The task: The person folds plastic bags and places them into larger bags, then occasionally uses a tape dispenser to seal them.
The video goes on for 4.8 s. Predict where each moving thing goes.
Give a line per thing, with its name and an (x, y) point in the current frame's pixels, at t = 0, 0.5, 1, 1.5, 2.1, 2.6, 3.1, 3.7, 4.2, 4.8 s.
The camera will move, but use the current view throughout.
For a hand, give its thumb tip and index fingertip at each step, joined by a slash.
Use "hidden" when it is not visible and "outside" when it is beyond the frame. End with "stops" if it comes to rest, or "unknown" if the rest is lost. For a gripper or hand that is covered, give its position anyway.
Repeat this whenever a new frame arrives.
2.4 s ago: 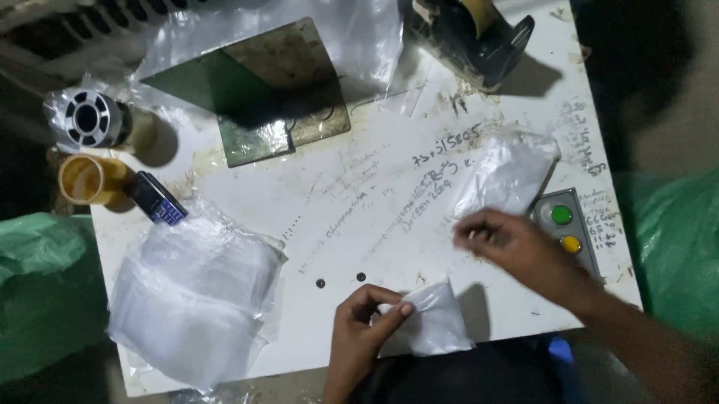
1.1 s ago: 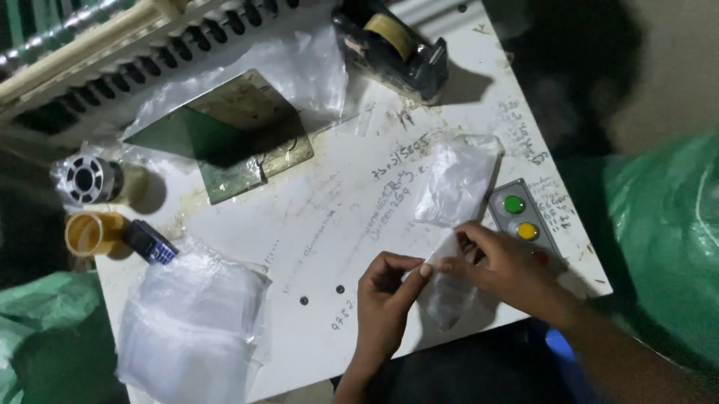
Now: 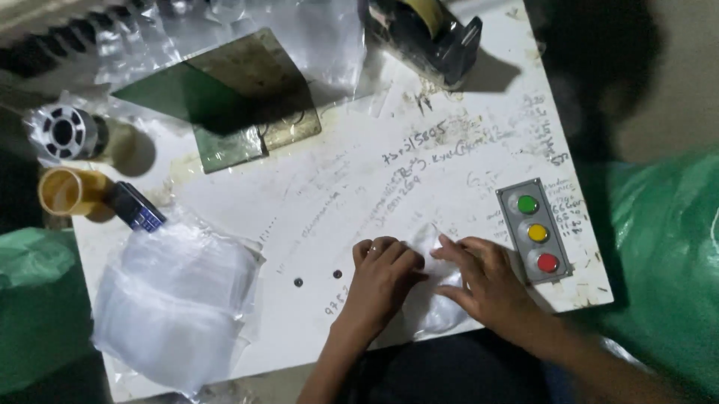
folded plastic bag packet: (433, 286) (431, 301) (424, 308) (369, 260) (396, 244) (437, 279) outside hidden hidden hidden
bundle of clear plastic bags: hidden hidden hidden hidden hidden hidden hidden hidden (313, 35) (308, 21)
bundle of clear plastic bags: hidden hidden hidden hidden hidden hidden hidden hidden (116, 79) (82, 72)
left hand: (420, 270)/(415, 261) (424, 283)/(414, 273) (414, 290)/(406, 287) (386, 281)/(383, 285) (420, 269)/(421, 270) (401, 278)/(400, 265) (390, 261)/(394, 253) (398, 263)/(394, 252) (169, 159)/(193, 153) (124, 77)/(123, 106)
right hand: (441, 293)/(440, 241) (446, 284)/(446, 266) (450, 276)/(451, 263) (453, 12)/(467, 24) (436, 249)/(446, 271) (429, 269)/(431, 257) outside (716, 225)/outside (465, 145)/(466, 122) (335, 43)/(367, 22)

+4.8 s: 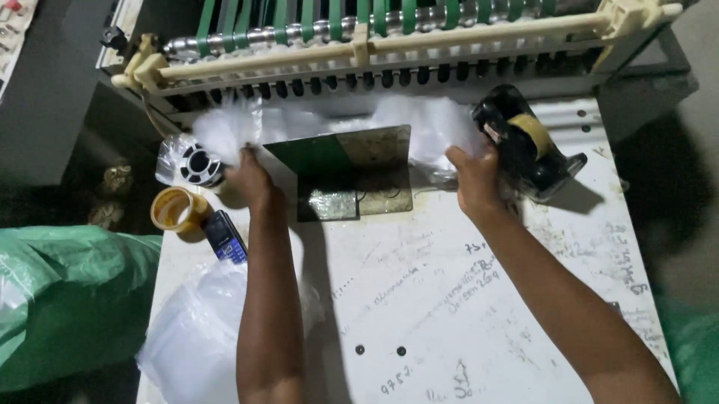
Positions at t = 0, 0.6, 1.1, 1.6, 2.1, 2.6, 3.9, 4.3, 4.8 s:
bundle of clear plastic bags: (427, 132) (592, 319) outside outside outside outside outside outside outside
bundle of clear plastic bags: (230, 130) (430, 344) (424, 326) stops
left hand: (258, 140)/(241, 158) (411, 308)/(384, 278) outside outside outside outside outside outside outside
right hand: (440, 151)/(467, 139) (605, 323)/(618, 290) outside outside outside outside/(517, 399) outside outside outside

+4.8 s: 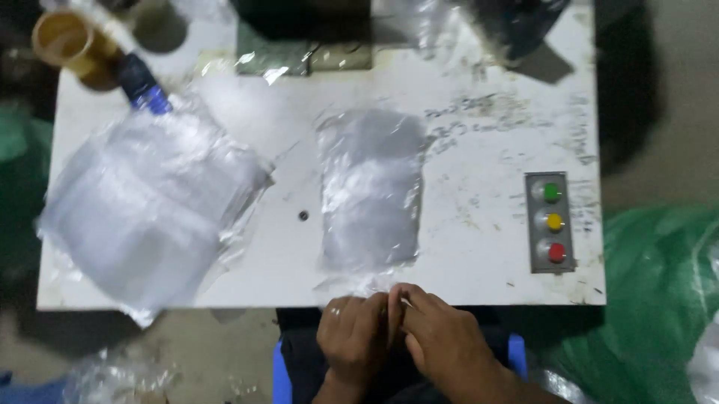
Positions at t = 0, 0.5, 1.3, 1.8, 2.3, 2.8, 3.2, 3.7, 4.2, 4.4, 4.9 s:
bundle of clear plastic bags: (425, 283) (441, 252) (469, 214) (471, 247) (464, 256) (472, 257) (464, 180) (469, 189) (516, 214) (539, 242) hidden
single clear plastic bag: (365, 288) (438, 250) (471, 206) (471, 247) (464, 256) (472, 257) (464, 180) (469, 189) (516, 214) (539, 242) hidden
left hand: (391, 295)/(386, 301) (523, 289)/(513, 280) (465, 212)/(471, 178) (457, 231)/(454, 225) (445, 238)/(449, 230) (468, 244)/(462, 237) (490, 218)/(477, 213) (495, 210)/(489, 216) (511, 217)/(505, 214) (513, 210)/(505, 203) (324, 189)/(315, 180)
right hand: (415, 327)/(391, 301) (486, 301)/(471, 284) (476, 255)/(506, 224) (467, 266)/(493, 202) (474, 252)/(472, 231) (487, 239)/(481, 233) outside (569, 60)/(578, 82) (519, 216)/(521, 223) (551, 249)/(549, 246) (553, 238)/(564, 223)

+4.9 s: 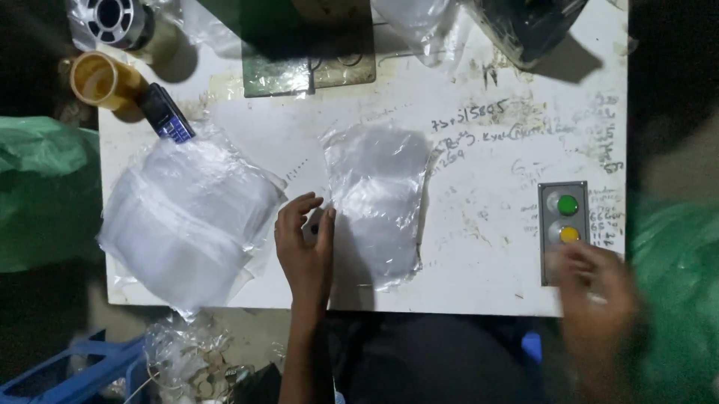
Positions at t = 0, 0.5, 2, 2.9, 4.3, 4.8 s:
bundle of clear plastic bags: (376, 205) (385, 208) (428, 309) (437, 228) (451, 249) (405, 266)
single clear plastic bag: hidden hidden hidden hidden (278, 251) (320, 210)
left hand: (331, 215)/(323, 207) (384, 220)/(378, 191) (402, 337)/(391, 347) (403, 270)/(376, 240) (268, 244)/(265, 244) (353, 243)/(346, 250)
right hand: (562, 268)/(575, 254) (401, 260)/(395, 236) (462, 318)/(453, 309) (439, 259)/(440, 234) (428, 257)/(439, 243) (406, 277)/(400, 246)

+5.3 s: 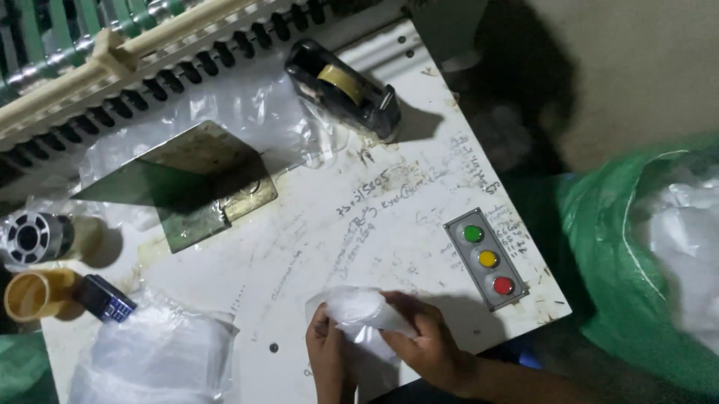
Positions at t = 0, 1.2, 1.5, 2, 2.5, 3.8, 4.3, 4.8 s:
bundle of clear plastic bags: (365, 314) (340, 283) (330, 276) (314, 290) (364, 333) (352, 345) (368, 361) (274, 337)
single clear plastic bag: (362, 337) (341, 279) (329, 274) (314, 288) (364, 333) (352, 345) (368, 361) (274, 337)
left hand: (338, 307)/(343, 314) (356, 311)/(346, 290) (339, 299)/(317, 277) (324, 309)/(318, 301) (344, 319)/(340, 317) (337, 325)/(337, 319) (341, 337)/(336, 340) (287, 361)/(278, 375)
right hand: (380, 328)/(373, 299) (374, 283)/(373, 266) (353, 281)/(345, 264) (348, 314)/(331, 282) (374, 342)/(353, 296) (380, 365)/(361, 338) (368, 336)/(368, 318) (381, 90)/(388, 85)

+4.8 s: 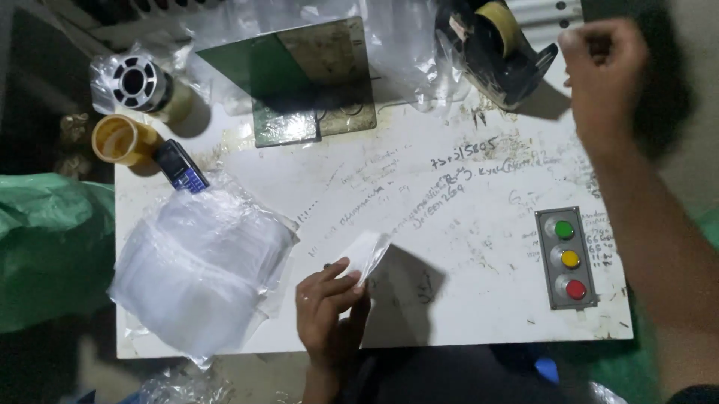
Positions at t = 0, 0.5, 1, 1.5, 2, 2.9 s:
bundle of clear plastic bags: (362, 260) (385, 260) (411, 252) (427, 270) outside hidden
single clear plastic bag: (362, 260) (385, 260) (411, 252) (427, 270) outside hidden
left hand: (366, 286)/(360, 295) (398, 293)/(395, 296) (435, 284)/(430, 291) (416, 269)/(398, 255) (403, 278)/(396, 262) (404, 262)/(399, 255)
right hand: (552, 51)/(563, 48) (555, 90)/(556, 102) (441, 270)/(450, 291) (438, 263)/(456, 265) outside (703, 267)/outside

